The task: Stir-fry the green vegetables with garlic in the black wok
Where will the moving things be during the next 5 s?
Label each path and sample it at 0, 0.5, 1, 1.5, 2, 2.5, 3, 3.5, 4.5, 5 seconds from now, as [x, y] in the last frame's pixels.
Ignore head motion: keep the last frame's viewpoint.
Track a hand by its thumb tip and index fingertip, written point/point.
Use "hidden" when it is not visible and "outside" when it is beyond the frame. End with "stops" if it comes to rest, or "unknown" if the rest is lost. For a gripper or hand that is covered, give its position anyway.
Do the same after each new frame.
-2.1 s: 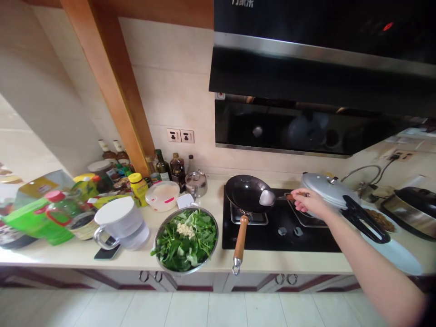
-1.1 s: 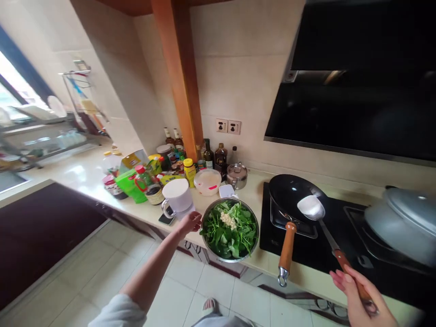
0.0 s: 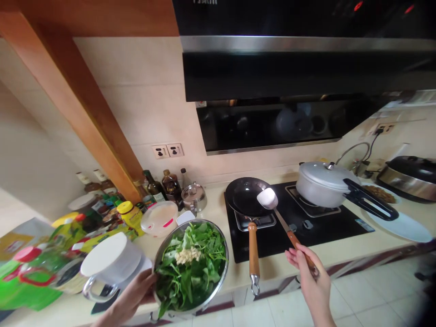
metal spatula with wooden handle: [285, 227] [284, 221] [281, 225] [278, 224] [280, 227] [278, 228] [280, 218] [288, 199] [293, 206] [289, 216]
steel colander bowl: [191, 267] [179, 252] [186, 247] [186, 236] [191, 228] [192, 226] [199, 213] [247, 174] [233, 172] [217, 198]
leafy greens with chopped garlic: [191, 264] [180, 248] [186, 243] [187, 233] [191, 226] [192, 225] [200, 211] [256, 191] [256, 200] [257, 198]
left hand: [167, 277]/[161, 273] [165, 287]/[159, 277] [169, 276]/[168, 267] [172, 267]/[172, 258] [177, 256]/[178, 244] [179, 254]/[180, 242] [190, 233]/[189, 222] [231, 186]/[235, 169] [221, 185]/[216, 166] unknown
right hand: [297, 250]/[295, 246] [291, 245]/[288, 239] [290, 254]/[287, 250] [287, 256]/[283, 251] [289, 262]/[285, 255] [291, 262]/[286, 257] [297, 249]/[292, 246] [300, 220]/[292, 220] [312, 232]/[301, 227] [320, 235]/[306, 234]

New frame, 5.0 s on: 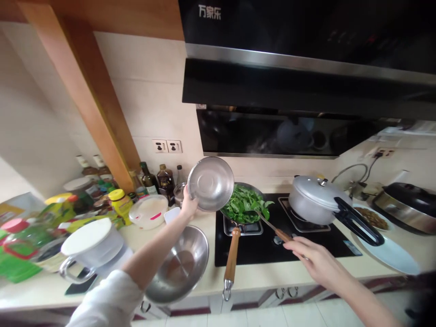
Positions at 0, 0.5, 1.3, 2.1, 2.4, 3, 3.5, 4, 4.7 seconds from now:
metal spatula with wooden handle: [272, 227] [270, 215] [274, 216] [257, 226] [252, 207] [243, 229] [248, 218] [265, 212] [266, 211]
steel colander bowl: [206, 198] [179, 229] [174, 259] stops
leafy greens with chopped garlic: [243, 204] [242, 204] [243, 204] [235, 206] [232, 206] [226, 204] [235, 203] [240, 205] [241, 202]
right hand: [298, 251]/[286, 248] [289, 235]/[282, 235] [283, 226]/[280, 225] [284, 250]/[264, 245] [259, 218]/[251, 215] [256, 252]/[252, 248] [260, 239]/[254, 235] [274, 227]/[269, 221] [273, 211]/[271, 216]

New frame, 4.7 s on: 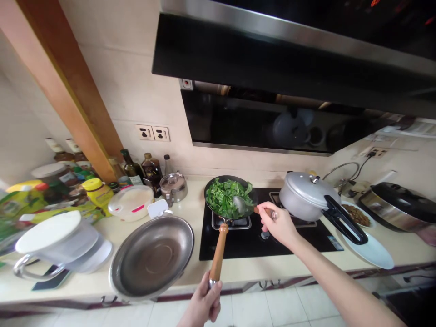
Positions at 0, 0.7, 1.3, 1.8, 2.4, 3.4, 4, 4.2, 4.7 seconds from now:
metal spatula with wooden handle: [253, 209] [243, 218] [256, 200] [257, 197] [237, 213] [251, 209] [241, 219] [245, 227] [240, 211]
left hand: [221, 278]/[218, 279] [219, 278]/[218, 271] [219, 278]/[218, 274] [219, 278]/[212, 271] [219, 278]/[214, 271] unknown
right hand: [261, 209]/[258, 214] [253, 237]/[246, 227] [264, 208]/[260, 202] [268, 205]/[265, 201] [248, 232]/[242, 228] [269, 229]/[259, 222] [261, 252]/[250, 246] [264, 255]/[251, 247] [252, 236]/[245, 232]

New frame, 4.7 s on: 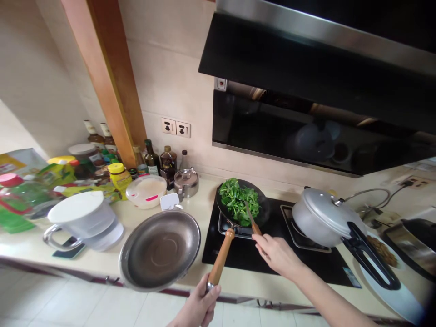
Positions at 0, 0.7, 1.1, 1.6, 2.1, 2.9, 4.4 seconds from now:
metal spatula with wooden handle: [253, 223] [247, 208] [250, 241] [252, 202] [258, 237] [283, 204] [252, 223]
right hand: [263, 253]/[256, 247] [257, 228]/[249, 222] [279, 288]/[261, 277] [257, 213]/[253, 210] [283, 282]/[270, 278] [293, 219]/[291, 214] [266, 255]/[258, 246]

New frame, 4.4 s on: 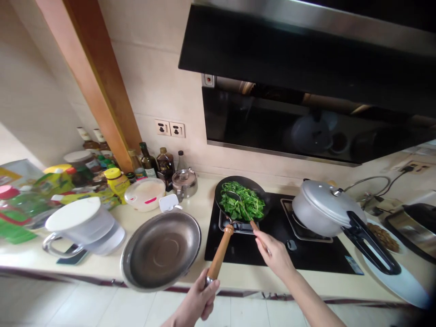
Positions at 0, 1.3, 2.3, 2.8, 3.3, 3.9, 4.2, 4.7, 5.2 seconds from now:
metal spatula with wooden handle: [250, 219] [256, 216] [275, 197] [270, 197] [270, 219] [261, 238] [254, 238] [256, 228] [259, 209]
right hand: [265, 249]/[257, 241] [267, 247]/[261, 240] [285, 203]/[282, 202] [287, 195]/[284, 196] [288, 242]/[278, 236] [279, 267]/[266, 260] [268, 268]/[257, 257] [271, 250]/[263, 248] [268, 232]/[262, 229]

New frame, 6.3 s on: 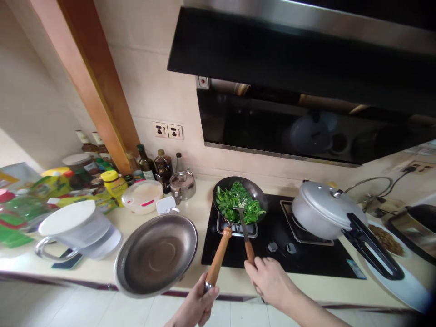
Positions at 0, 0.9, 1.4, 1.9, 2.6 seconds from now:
metal spatula with wooden handle: [246, 236] [246, 219] [245, 221] [245, 221] [249, 227]
right hand: [252, 261]/[245, 251] [248, 246]/[243, 232] [268, 243]/[272, 244] [271, 244]/[273, 237] [261, 248]/[252, 244]

